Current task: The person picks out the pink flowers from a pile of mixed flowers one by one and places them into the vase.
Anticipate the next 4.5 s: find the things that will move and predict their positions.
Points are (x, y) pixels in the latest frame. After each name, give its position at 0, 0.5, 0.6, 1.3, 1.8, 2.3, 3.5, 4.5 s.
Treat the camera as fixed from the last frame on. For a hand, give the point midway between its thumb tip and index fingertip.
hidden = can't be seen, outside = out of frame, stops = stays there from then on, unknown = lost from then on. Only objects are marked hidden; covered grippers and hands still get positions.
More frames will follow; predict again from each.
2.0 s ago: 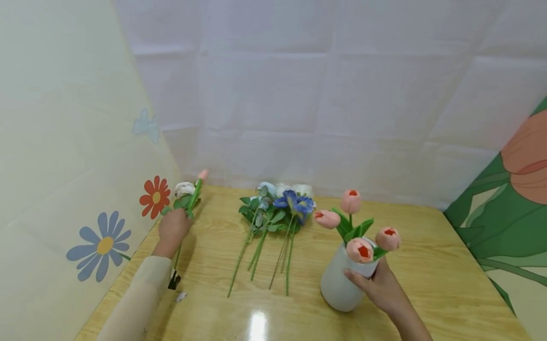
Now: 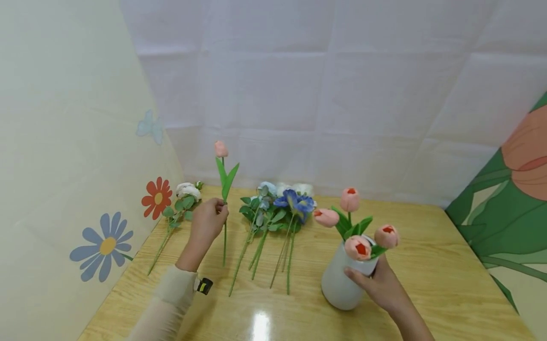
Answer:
pink tulip: (225, 194) (235, 193) (237, 193) (259, 190) (265, 191) (273, 195) (293, 201) (348, 221)
left hand: (237, 205) (248, 204) (251, 204) (273, 205) (286, 208) (299, 210) (330, 215) (366, 236)

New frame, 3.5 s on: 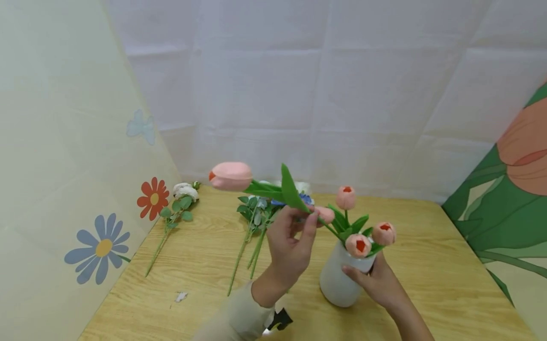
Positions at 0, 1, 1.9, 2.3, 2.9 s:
pink tulip: (291, 200) (347, 219) (335, 226) (350, 232) hidden
left hand: (328, 213) (364, 233) (353, 231) (365, 235) unknown

